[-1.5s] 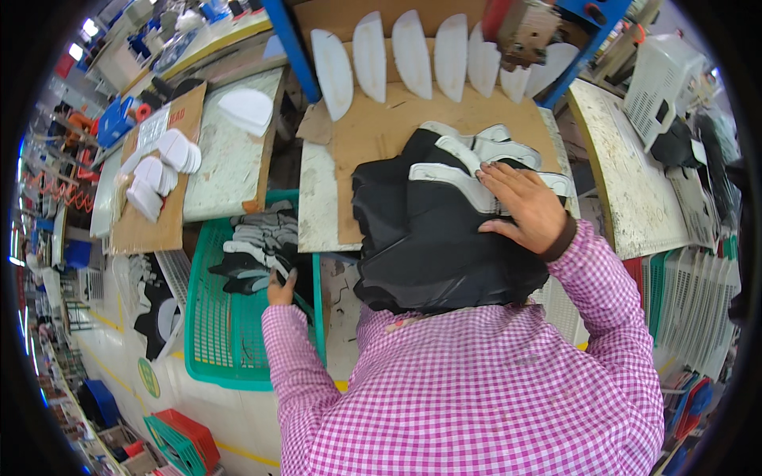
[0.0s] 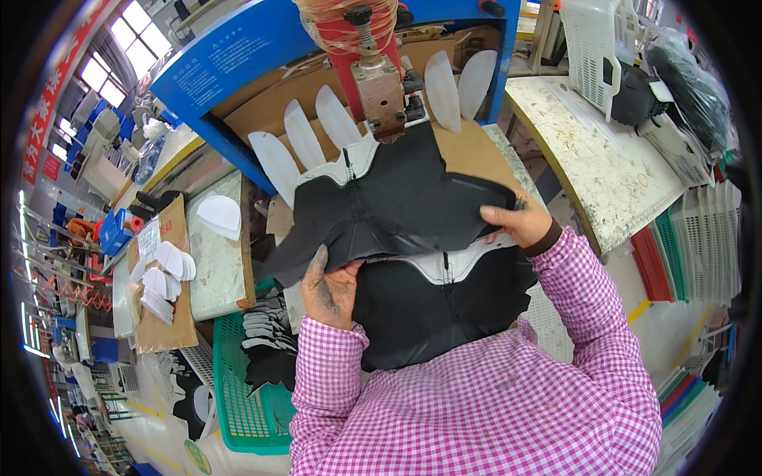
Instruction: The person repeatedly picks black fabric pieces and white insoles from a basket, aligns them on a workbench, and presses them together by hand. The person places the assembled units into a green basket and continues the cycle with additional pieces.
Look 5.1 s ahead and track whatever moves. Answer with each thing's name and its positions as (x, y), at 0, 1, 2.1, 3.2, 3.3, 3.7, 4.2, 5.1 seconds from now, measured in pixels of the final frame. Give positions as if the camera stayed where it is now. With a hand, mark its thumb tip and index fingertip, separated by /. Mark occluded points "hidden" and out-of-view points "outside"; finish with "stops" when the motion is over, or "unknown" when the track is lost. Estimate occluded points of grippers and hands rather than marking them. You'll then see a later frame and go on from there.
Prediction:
black shoe upper with white collar: (387, 208) (391, 200) (377, 193) (404, 160) (420, 157) (347, 165) (379, 165) (423, 254)
left hand: (321, 253)/(320, 235) (305, 245)/(309, 233) (283, 225)/(287, 214) (310, 197)/(312, 190) (326, 195)/(328, 187) (257, 216)/(258, 205) (276, 210)/(276, 197) (288, 289)/(303, 282)
right hand: (487, 207)/(476, 191) (506, 167)/(501, 166) (494, 175)/(486, 161) (515, 136)/(508, 130) (529, 140)/(521, 132) (458, 133)/(453, 130) (498, 145)/(490, 136) (605, 160)/(609, 151)

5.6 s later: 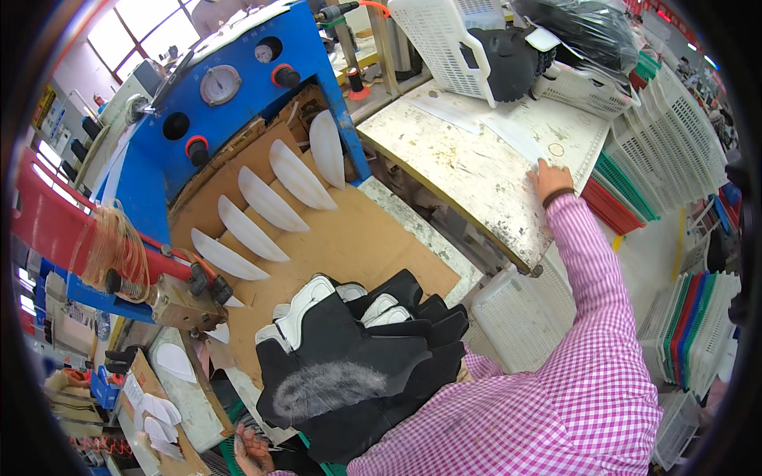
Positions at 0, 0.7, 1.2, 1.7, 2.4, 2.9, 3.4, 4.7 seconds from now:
black shoe upper with white collar: (333, 367) (333, 367) (333, 367) (333, 367) (333, 367) (333, 367) (304, 377) (288, 362)
white half-moon insert: (517, 138) (486, 221) (300, 320) (243, 400) (261, 395) (315, 309) (347, 360) (288, 403)
left hand: (230, 430)/(237, 420) (243, 418)/(243, 387) outside/(193, 426) outside/(186, 444) (286, 408)/(242, 383) (302, 442)/(287, 425) (314, 423)/(309, 409) (324, 395)/(300, 379)
right hand: (529, 179)/(542, 166) (568, 232)/(571, 228) (346, 319)/(351, 296) (297, 344)/(296, 327) (278, 378)/(276, 361) (346, 295)/(348, 291) (384, 345)/(384, 340) (331, 409)/(323, 398)

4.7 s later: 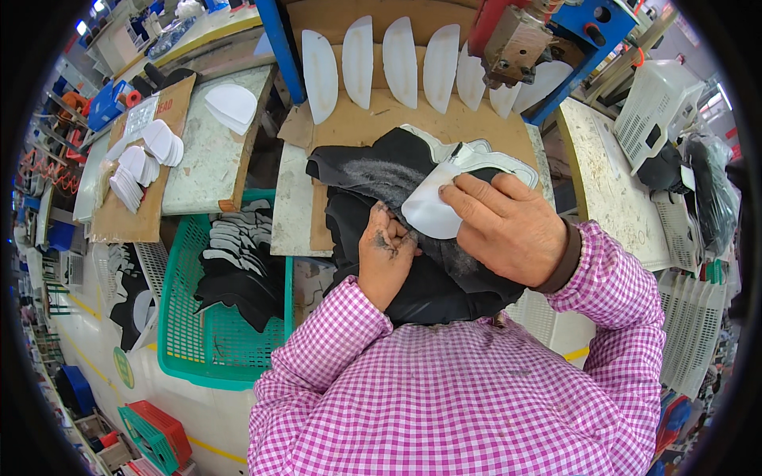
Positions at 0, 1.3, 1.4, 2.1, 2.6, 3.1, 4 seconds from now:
black shoe upper with white collar: (393, 181) (399, 160) (399, 160) (393, 153) (408, 161) (405, 168) (386, 195)
white half-moon insert: (436, 205) (428, 209) (429, 208) (422, 189) (367, 193) (387, 206) (367, 222)
left hand: (411, 235)/(401, 203) (434, 223)/(428, 198) (429, 224)/(425, 205) (413, 196)/(408, 190) (350, 181)/(346, 168) (365, 199)/(353, 182) (354, 220)/(353, 212)
right hand: (474, 242)/(475, 227) (460, 217)/(438, 187) (456, 214)/(435, 185) (439, 226)/(411, 198) (491, 228)/(504, 167) (507, 203)/(505, 162) (411, 272)/(398, 236)

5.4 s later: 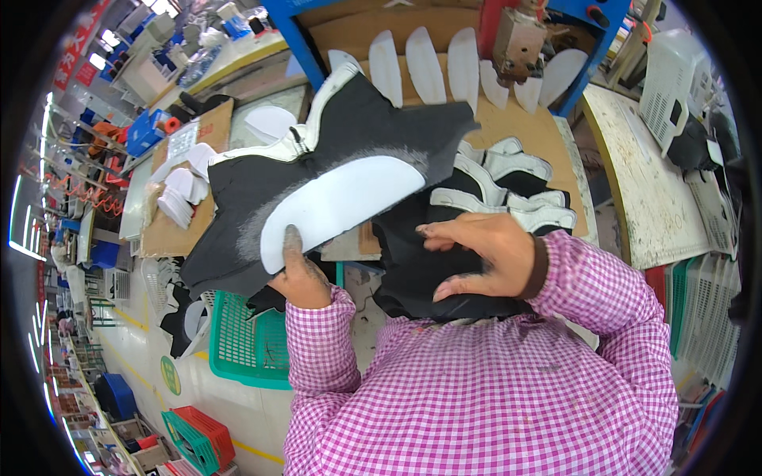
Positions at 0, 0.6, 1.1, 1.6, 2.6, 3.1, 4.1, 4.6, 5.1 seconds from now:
black shoe upper with white collar: (319, 178) (333, 158) (329, 173) (314, 209) (218, 343) (240, 331) (282, 288) (281, 279) (281, 279)
black shoe upper with white collar: (435, 268) (435, 268) (435, 268) (435, 268) (435, 268) (435, 268) (435, 268) (474, 250) (465, 209)
white half-moon insert: (338, 205) (365, 170) (354, 196) (355, 212) hidden (255, 336) (296, 302) hidden hidden
left hand: (291, 230)/(276, 218) (360, 260)/(351, 245) (326, 226)/(321, 216) (358, 229)/(355, 220) (208, 369)/(209, 363) (285, 319)/(272, 319) (320, 308)/(309, 300) (312, 241)/(309, 222) (426, 247)/(428, 215)
right hand: (448, 286)/(432, 231) (366, 169)/(367, 149) (361, 190)/(364, 170) (374, 198)/(364, 158) (351, 281)/(284, 253) (417, 256)/(377, 229) (478, 213)/(465, 171) (510, 245)/(514, 197) (486, 160)/(489, 120)

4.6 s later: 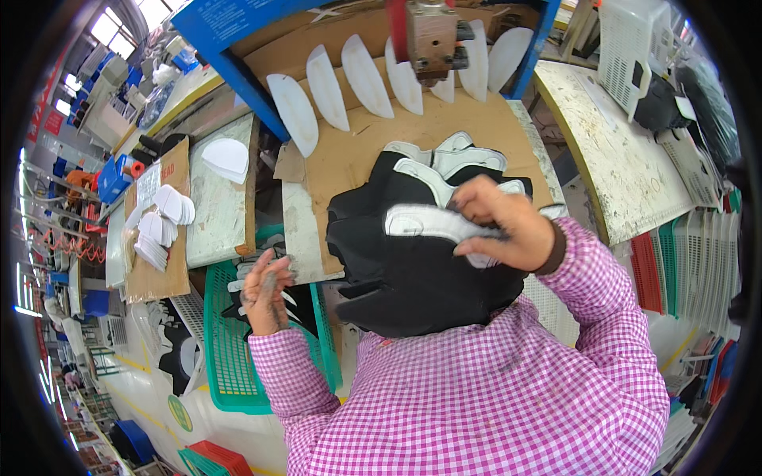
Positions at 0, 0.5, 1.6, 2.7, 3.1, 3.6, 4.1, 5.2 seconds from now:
black shoe upper with white collar: (423, 262) (412, 218) (360, 116) (456, 123) (424, 127) (350, 123) (485, 115) (443, 187)
left hand: (274, 271)/(270, 251) (377, 264)/(377, 230) (262, 175)/(274, 157) (362, 152)/(356, 134) (328, 164)/(320, 145) (258, 175)/(254, 161) (382, 128)/(385, 120) (323, 193)/(333, 181)
right hand: (463, 249)/(458, 200) (426, 165)/(424, 122) (446, 97)/(442, 95) (545, 122)/(539, 119) (524, 123)/(521, 119) (458, 100)/(456, 99) (578, 138)/(573, 133) (556, 210)/(550, 197)

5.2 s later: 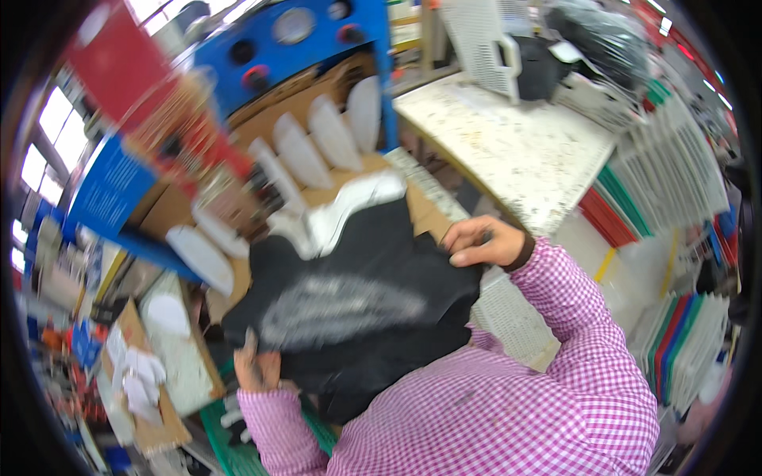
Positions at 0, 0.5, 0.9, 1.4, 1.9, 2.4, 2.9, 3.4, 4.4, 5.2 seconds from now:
black shoe upper with white collar: (345, 286) (331, 309) (331, 309) (331, 309) (331, 309) (331, 309) (331, 309) (331, 309) (338, 316) (317, 306)
white half-moon insert: (473, 101) (473, 101) (482, 128) (492, 167) (453, 183) (445, 263) (261, 405) (282, 363) (349, 275) (317, 332)
left hand: (250, 332)/(255, 316) (236, 360)/(248, 353) (235, 386)/(239, 374) (243, 353)/(248, 340) (354, 361)/(295, 292) (376, 394)/(313, 296) (298, 454)/(217, 373) (324, 358)/(286, 325) (329, 360)/(330, 345) (346, 343)/(316, 325)
right hand: (460, 256)/(450, 245) (493, 130)/(496, 119) (496, 143)/(496, 128) (520, 192)/(520, 179) (546, 154)/(548, 141) (525, 179)/(520, 165) (360, 284)/(360, 269) (332, 323)/(325, 305) (392, 249)/(392, 241) (396, 308)/(391, 302)

